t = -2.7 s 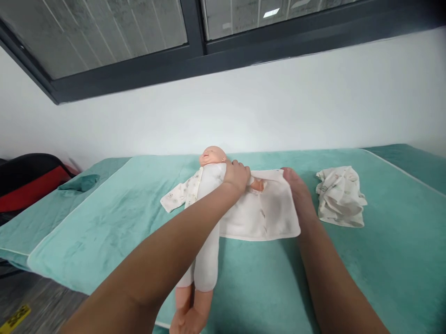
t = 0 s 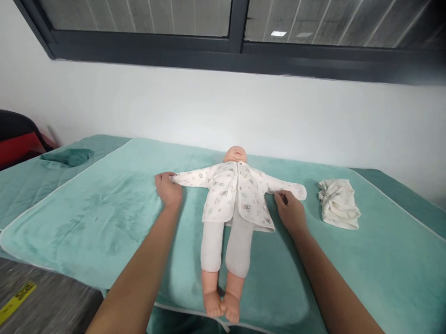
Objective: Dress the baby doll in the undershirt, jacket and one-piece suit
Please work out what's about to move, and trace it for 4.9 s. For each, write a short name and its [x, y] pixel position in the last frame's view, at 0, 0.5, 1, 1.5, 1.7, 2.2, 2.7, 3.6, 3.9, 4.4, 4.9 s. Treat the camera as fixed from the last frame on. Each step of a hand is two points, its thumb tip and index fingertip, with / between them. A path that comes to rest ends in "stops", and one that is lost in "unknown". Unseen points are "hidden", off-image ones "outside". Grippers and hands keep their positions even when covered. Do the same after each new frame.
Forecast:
baby doll: [231, 210] [231, 210] [231, 210] [232, 209] [240, 202] [243, 190] stops
white patterned baby jacket: [236, 192] [234, 193] [234, 195] [238, 191] [246, 184] [252, 173] [252, 179] stops
white patterned baby pants: [339, 203] [339, 203] [339, 203] [339, 203] [339, 203] [339, 203] [339, 195] [317, 233] [250, 270] [230, 280] [220, 250]
left hand: [172, 183]/[175, 176] [176, 183]/[180, 178] [184, 184]/[190, 184] [217, 184]/[216, 180] [224, 179]/[221, 175] [225, 176]/[219, 171] [223, 179]/[221, 178] unknown
right hand: [276, 194]/[275, 195] [258, 231]/[257, 222] [267, 229]/[264, 226] [256, 186]/[257, 186] [261, 178]/[260, 177] [263, 181]/[263, 178] [318, 216]/[321, 206] [384, 305]/[336, 269] outside [264, 247]/[252, 215] [254, 250]/[262, 247]

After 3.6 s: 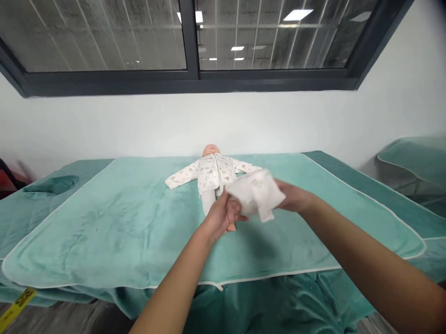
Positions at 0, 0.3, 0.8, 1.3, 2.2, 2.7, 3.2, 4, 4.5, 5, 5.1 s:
white patterned baby pants: [256, 194] [223, 234] [201, 241] [191, 222] [203, 217] [209, 220] [206, 219] [212, 222] [213, 229] [225, 239] [225, 239]
right hand: [265, 208]/[253, 203] [250, 280]/[240, 290] [210, 196]/[207, 185] [204, 196]/[214, 200] [212, 187]/[211, 193] [217, 177]/[216, 175] [223, 176]/[218, 173] [220, 176]/[211, 176] [223, 209]/[217, 202] [237, 221]/[234, 220] [237, 220]/[234, 220]

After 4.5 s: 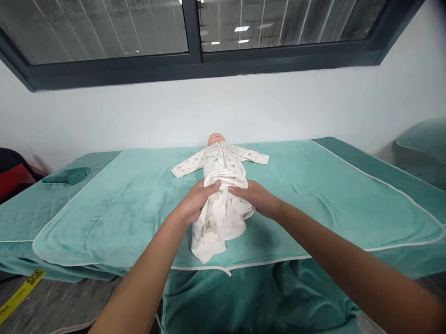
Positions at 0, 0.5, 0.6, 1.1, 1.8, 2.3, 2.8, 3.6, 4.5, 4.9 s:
white patterned baby pants: [221, 212] [231, 224] [232, 224] [231, 216] [229, 188] [231, 181] [221, 182] [222, 184] [230, 188] [233, 185]
right hand: [230, 193]/[223, 188] [244, 207]/[241, 207] [243, 206]/[240, 207] [250, 197]/[246, 194] [245, 178]/[246, 181] [244, 171]/[243, 171] [223, 173]/[226, 174] [228, 162]/[222, 165] [227, 175]/[217, 174] [225, 165]/[218, 167]

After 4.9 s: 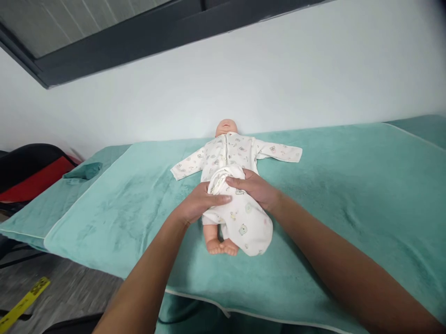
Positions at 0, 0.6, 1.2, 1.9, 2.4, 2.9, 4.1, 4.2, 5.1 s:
white patterned baby pants: [237, 212] [230, 211] [225, 217] [227, 246] [220, 245] [225, 247] [217, 226] [216, 225] [220, 215]
left hand: [230, 193]/[233, 186] [230, 204]/[230, 190] [221, 196]/[221, 189] [216, 251]/[210, 242] [206, 253]/[202, 249] [215, 251]/[210, 252] [197, 223]/[196, 218] [196, 220]/[196, 213] [189, 194]/[192, 193]
right hand: [225, 180]/[217, 177] [224, 189]/[218, 181] [221, 197]/[212, 188] [227, 214]/[222, 216] [221, 219]/[222, 222] [223, 221]/[227, 227] [212, 216]/[213, 214] [210, 217]/[214, 212] [219, 186]/[221, 191]

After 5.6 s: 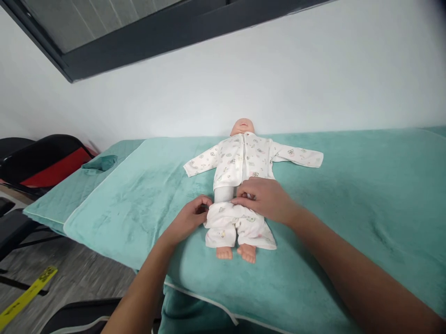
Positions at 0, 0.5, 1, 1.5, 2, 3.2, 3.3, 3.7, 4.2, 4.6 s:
white patterned baby jacket: [243, 160] [243, 160] [243, 160] [243, 160] [249, 152] [264, 147] stops
white patterned baby pants: [237, 221] [237, 215] [237, 215] [237, 214] [237, 214] [237, 212] [238, 211] [236, 209] [238, 201] [238, 205]
left hand: [214, 215]/[214, 211] [216, 203]/[215, 198] [215, 202]/[212, 199] [223, 184]/[219, 178] [213, 169]/[211, 175] [215, 190]/[213, 191] [218, 194]/[215, 193] [218, 180]/[213, 185] [219, 153]/[215, 159] [220, 159]/[220, 166]
right hand: [233, 199]/[243, 204] [243, 184]/[249, 189] [243, 186]/[251, 189] [247, 180]/[257, 177] [273, 165]/[275, 172] [262, 190]/[268, 191] [263, 184]/[269, 187] [261, 180]/[260, 171] [262, 154]/[261, 153] [258, 158]/[261, 162]

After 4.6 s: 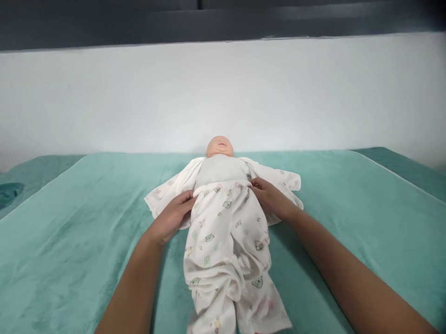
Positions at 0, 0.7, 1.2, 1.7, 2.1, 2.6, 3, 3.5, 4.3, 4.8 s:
white patterned baby pants: [228, 255] [232, 255] [236, 253] [233, 255] [233, 254] [231, 255] [227, 253] [229, 255] [230, 247] [230, 243]
left hand: [202, 197]/[201, 203] [201, 196]/[201, 204] [199, 196]/[200, 205] [198, 199]/[199, 203] [200, 201]/[198, 204] [196, 198]/[194, 204] [191, 183]/[188, 191] [200, 187]/[198, 188] [197, 173]/[193, 177] [198, 192]/[199, 197]
right hand: [246, 188]/[248, 192] [249, 189]/[248, 197] [250, 186]/[241, 186] unknown

